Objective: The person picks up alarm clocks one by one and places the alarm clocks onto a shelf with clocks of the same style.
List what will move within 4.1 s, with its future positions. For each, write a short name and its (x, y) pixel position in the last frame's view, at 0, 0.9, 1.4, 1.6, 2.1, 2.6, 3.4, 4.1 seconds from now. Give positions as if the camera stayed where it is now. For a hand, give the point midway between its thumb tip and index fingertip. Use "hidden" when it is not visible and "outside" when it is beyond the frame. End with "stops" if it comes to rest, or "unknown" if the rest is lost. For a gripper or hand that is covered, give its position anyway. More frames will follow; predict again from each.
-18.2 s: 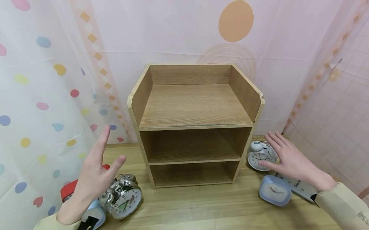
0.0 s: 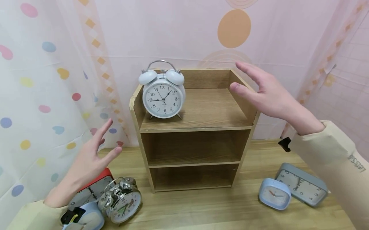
left hand: (110, 132) (114, 153) (114, 166) (114, 171) (115, 182) (117, 186) (118, 192) (119, 189)
right hand: (224, 74) (246, 89) (246, 95) stops

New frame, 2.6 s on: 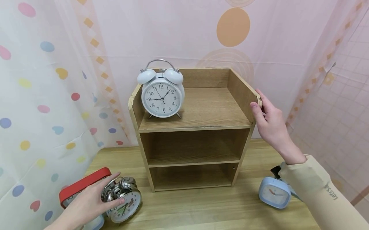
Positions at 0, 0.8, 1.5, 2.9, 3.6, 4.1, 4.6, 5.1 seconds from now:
silver twin-bell alarm clock: (122, 201) (123, 201) (126, 199) (125, 199) (126, 196) (134, 193) (148, 185) (164, 177)
left hand: (117, 186) (118, 192) (119, 189) (118, 191) (117, 191) (125, 187) (139, 181) (154, 173)

